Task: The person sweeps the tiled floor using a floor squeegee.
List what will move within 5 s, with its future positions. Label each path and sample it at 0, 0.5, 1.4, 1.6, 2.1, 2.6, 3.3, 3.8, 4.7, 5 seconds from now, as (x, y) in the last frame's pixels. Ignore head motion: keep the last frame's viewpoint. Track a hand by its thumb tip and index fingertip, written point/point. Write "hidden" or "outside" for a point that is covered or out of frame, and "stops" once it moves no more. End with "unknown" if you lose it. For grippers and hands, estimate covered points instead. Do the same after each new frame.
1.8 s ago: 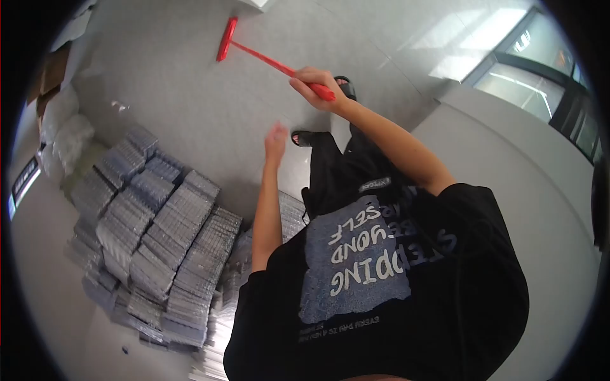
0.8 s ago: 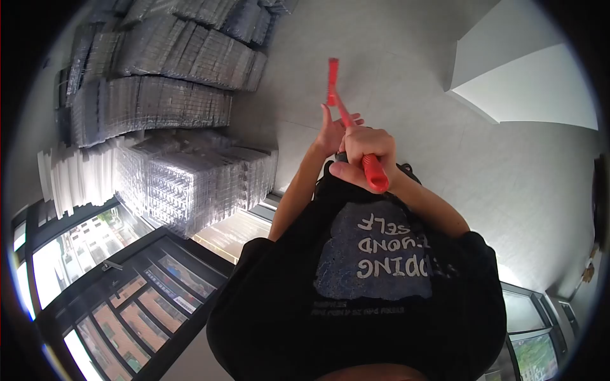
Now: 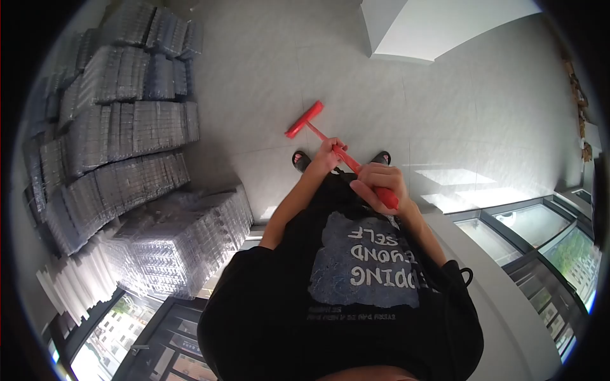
red long-handled floor squeegee: (335, 150) (385, 143) (400, 92) (407, 86) (488, 96) (479, 93) (532, 108) (542, 123) (541, 125) (564, 132)
left hand: (339, 141)/(340, 145) (364, 135)/(363, 134) (374, 95)/(374, 99) (376, 91)/(377, 94) (471, 107)/(471, 108) (453, 93)/(450, 95) (459, 157)/(458, 160) (524, 117)/(523, 123) (523, 122)/(523, 123) (553, 127)/(553, 128)
right hand: (355, 185)/(367, 190) (436, 194)/(443, 196) (454, 89)/(461, 92) (457, 70)/(462, 75) (533, 111)/(536, 117) (516, 105)/(520, 108) (537, 123)/(539, 126) (569, 138)/(572, 143) (565, 141)/(565, 142) (579, 146)/(581, 147)

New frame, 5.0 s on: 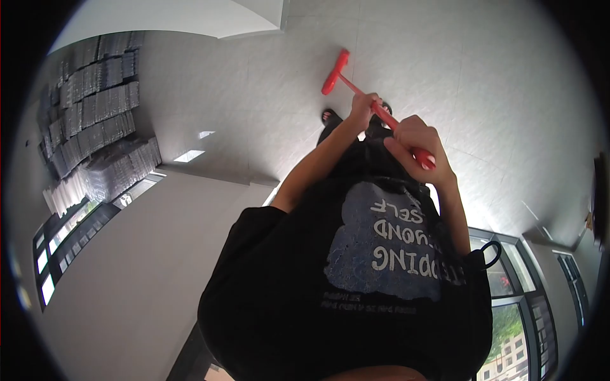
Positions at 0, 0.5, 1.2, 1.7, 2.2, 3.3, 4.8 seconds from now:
red long-handled floor squeegee: (372, 105) (334, 109) (477, 133) (411, 91) (481, 127) (497, 127) (538, 147)
left hand: (380, 98)/(375, 100) (333, 100)/(330, 104) (462, 123)/(460, 126) (381, 77)/(382, 77) (471, 121)/(469, 122) (476, 113)/(474, 117) (526, 130)/(521, 126)
right hand: (390, 144)/(409, 152) (360, 141)/(374, 145) (515, 176)/(520, 182) (466, 117)/(467, 122) (520, 169)/(519, 165) (521, 162)/(524, 164) (555, 178)/(556, 179)

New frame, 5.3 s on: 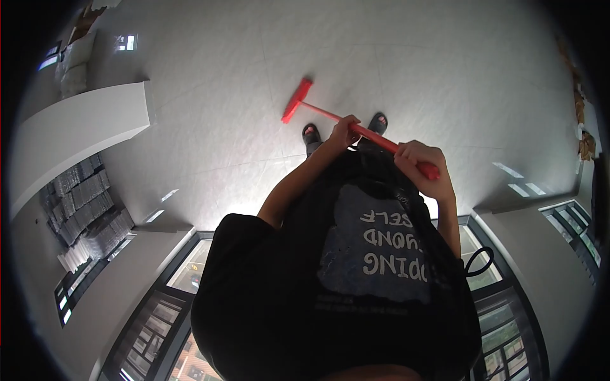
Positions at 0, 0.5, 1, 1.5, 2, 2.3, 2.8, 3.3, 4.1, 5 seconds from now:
red long-handled floor squeegee: (351, 126) (294, 97) (363, 87) (326, 69) (419, 58) (485, 80) (470, 65) (473, 84) (448, 114) (459, 106)
left hand: (357, 118)/(355, 123) (281, 94)/(284, 97) (360, 90)/(356, 96) (310, 66)/(313, 71) (390, 107)/(384, 101) (362, 160)/(350, 161) (521, 122)/(518, 110) unknown
right hand: (400, 161)/(411, 167) (325, 121)/(336, 118) (404, 100)/(414, 102) (372, 104)/(384, 99) (461, 102)/(461, 100) (515, 107)/(516, 105) (481, 30)/(485, 46) (506, 62)/(508, 79) (447, 100)/(458, 111) (470, 123)/(480, 128)

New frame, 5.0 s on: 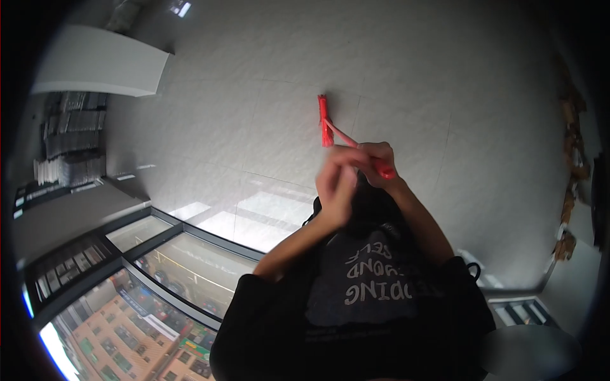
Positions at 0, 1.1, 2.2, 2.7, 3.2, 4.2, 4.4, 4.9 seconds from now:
red long-handled floor squeegee: (345, 138) (377, 125) (361, 99) (453, 165) (434, 87) (425, 78) (418, 88) (423, 123)
left hand: (352, 171)/(364, 156) (367, 127)/(366, 127) (353, 99)/(353, 102) (442, 166)/(440, 169) (419, 84)/(417, 87) (417, 81)/(416, 83) (413, 94)/(409, 96) (421, 136)/(418, 138)
right hand: (353, 156)/(370, 165) (404, 157)/(416, 159) (376, 116)/(387, 121) (498, 207)/(500, 208) (468, 99)/(467, 106) (453, 94)/(454, 99) (449, 104)/(449, 106) (474, 159)/(482, 163)

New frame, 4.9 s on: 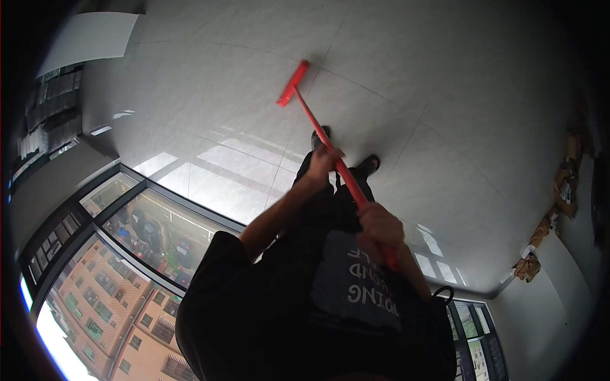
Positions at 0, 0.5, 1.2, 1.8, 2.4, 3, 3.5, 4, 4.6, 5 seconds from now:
red long-handled floor squeegee: (330, 150) (312, 101) (410, 198) (399, 170) (415, 189) (473, 220) (440, 183) (464, 194) (447, 182) (481, 212)
left hand: (340, 152)/(338, 152) (313, 92)/(316, 101) (399, 183)/(393, 178) (396, 157)/(391, 156) (403, 169)/(400, 167) (464, 210)/(462, 206) (420, 158)/(415, 155) (451, 181)/(450, 183) (422, 153)/(422, 155) (460, 189)/(458, 190)
right hand: (360, 232)/(371, 239) (336, 139)/(336, 140) (434, 264)/(441, 266) (417, 231)/(421, 233) (447, 245)/(450, 252) (489, 263)/(492, 270) (458, 237)/(467, 240) (493, 243)/(495, 247) (470, 237)/(475, 237) (500, 259)/(502, 262)

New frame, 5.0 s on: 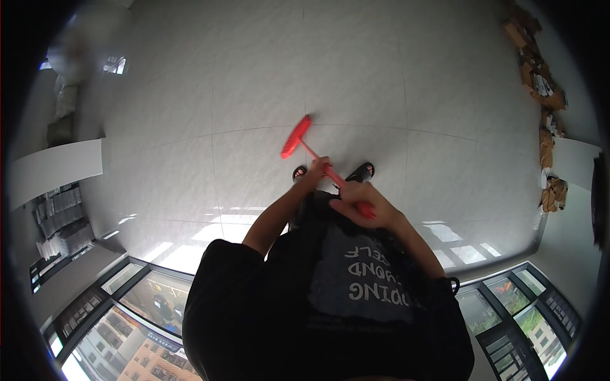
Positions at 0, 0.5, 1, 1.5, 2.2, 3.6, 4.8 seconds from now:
red long-handled floor squeegee: (324, 168) (318, 163) (343, 156) (410, 166) (415, 152) (486, 166) (506, 171)
left hand: (326, 161)/(327, 163) (306, 156)/(307, 160) (343, 151)/(343, 152) (391, 170)/(395, 166) (404, 154)/(402, 155) (466, 163)/(466, 167) (491, 166)/(488, 169)
right hand: (335, 208)/(352, 211) (349, 207)/(371, 199) (371, 185)/(384, 187) (453, 205)/(467, 204) (454, 181)/(463, 182) (521, 187)/(526, 189) (532, 193)/(535, 194)

